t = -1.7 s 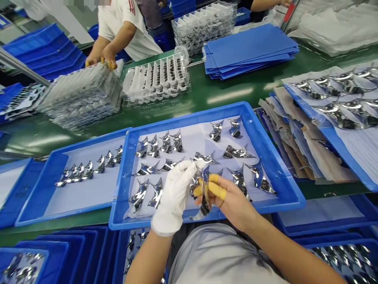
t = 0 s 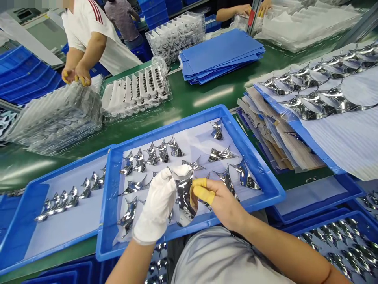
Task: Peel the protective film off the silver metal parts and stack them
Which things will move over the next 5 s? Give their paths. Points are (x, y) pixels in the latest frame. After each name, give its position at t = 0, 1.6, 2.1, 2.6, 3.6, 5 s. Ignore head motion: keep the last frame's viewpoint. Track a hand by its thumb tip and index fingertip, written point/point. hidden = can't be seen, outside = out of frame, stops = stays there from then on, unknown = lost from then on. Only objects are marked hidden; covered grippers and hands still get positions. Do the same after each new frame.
curved silver metal part: (185, 197) (182, 218) (183, 212) (180, 216) (188, 208) (186, 152)
right hand: (193, 188)/(192, 199) (187, 202)/(195, 212) (190, 200)/(193, 209) (184, 214)/(191, 217) (194, 213)/(201, 219) (204, 190)/(198, 185)

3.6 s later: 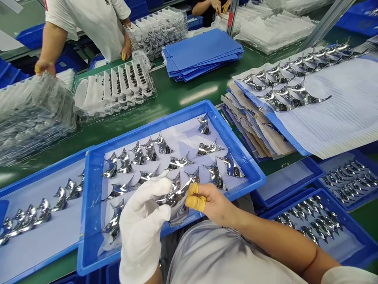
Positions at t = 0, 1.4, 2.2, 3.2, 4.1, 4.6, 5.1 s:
curved silver metal part: (177, 199) (173, 147) (176, 137) stops
curved silver metal part: (203, 125) (203, 125) (206, 126) (181, 193) (187, 201) (188, 207) (188, 198)
left hand: (162, 203)/(158, 185) (172, 130)/(166, 138) (207, 122)/(203, 117) (166, 178)/(168, 169) (174, 176)/(176, 166) unknown
right hand: (183, 202)/(191, 208) (193, 182)/(188, 178) (195, 187)/(187, 187) (189, 192)/(191, 193) (192, 194)/(197, 201) (192, 188)/(199, 200) (194, 189)/(198, 197)

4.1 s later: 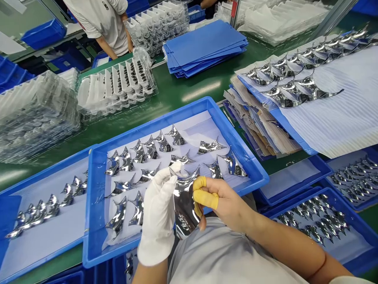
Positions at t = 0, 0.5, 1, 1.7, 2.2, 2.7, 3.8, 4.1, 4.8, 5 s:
curved silver metal part: (185, 201) (186, 207) (186, 198) (188, 192) (185, 204) (186, 199) (188, 202) (191, 197) (189, 132) (188, 131)
right hand: (190, 194)/(195, 201) (190, 188)/(198, 200) (192, 189)/(197, 197) (195, 189)/(200, 195) (191, 209)/(193, 209) (195, 205)/(196, 209) (196, 190)/(198, 198) (197, 182)/(199, 191) (197, 181)/(190, 183) (197, 181)/(191, 183)

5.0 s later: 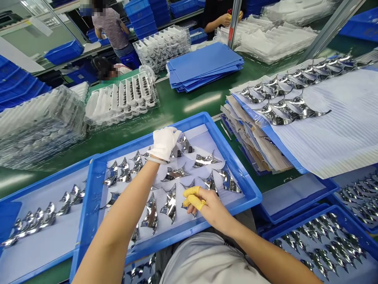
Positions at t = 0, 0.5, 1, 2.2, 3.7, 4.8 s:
curved silver metal part: (112, 200) (112, 200) (100, 201) (152, 214) (163, 224) (162, 219)
left hand: (180, 133)/(178, 134) (119, 183)/(118, 188) (109, 190)/(106, 197) (159, 209)/(154, 189) (160, 202)/(163, 183) (161, 190)/(170, 177)
right hand: (189, 197)/(183, 198) (186, 199)/(182, 200) (186, 196)/(183, 196) (170, 221)/(164, 225) (171, 215)/(177, 223) (171, 209)/(176, 217)

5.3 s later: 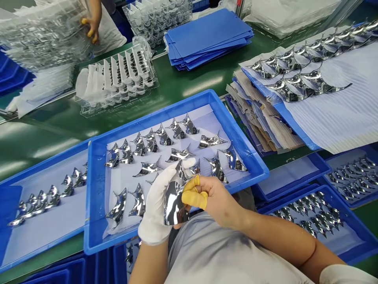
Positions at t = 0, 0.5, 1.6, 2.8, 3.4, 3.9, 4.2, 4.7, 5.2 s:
curved silver metal part: (176, 197) (177, 197) (179, 189) (198, 122) (199, 116) (203, 118) stops
curved silver metal part: (117, 207) (117, 207) (117, 207) (117, 207) (117, 207) (109, 203) (160, 195) (174, 193) (172, 197)
right hand: (177, 199)/(185, 200) (182, 201)/(187, 201) (188, 199)/(188, 204) (204, 131)/(202, 134) (197, 118)/(202, 116) (190, 165)/(187, 167) (166, 192)/(169, 204) (176, 189)/(186, 196) (175, 189)/(185, 198)

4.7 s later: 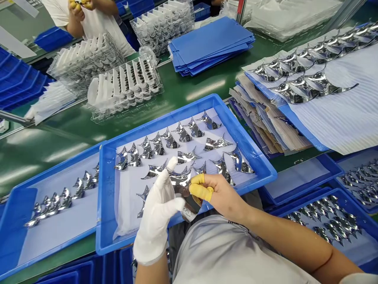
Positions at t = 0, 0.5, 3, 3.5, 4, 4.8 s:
curved silver metal part: (185, 193) (184, 197) hidden (339, 77) stops
curved silver metal part: (143, 202) (143, 202) (143, 205) (157, 208) (180, 195) (184, 200)
left hand: (183, 193)/(174, 164) (175, 175)/(175, 167) (136, 185)/(134, 181) (140, 191)/(142, 186) (169, 186)/(168, 170) (173, 191)/(171, 173)

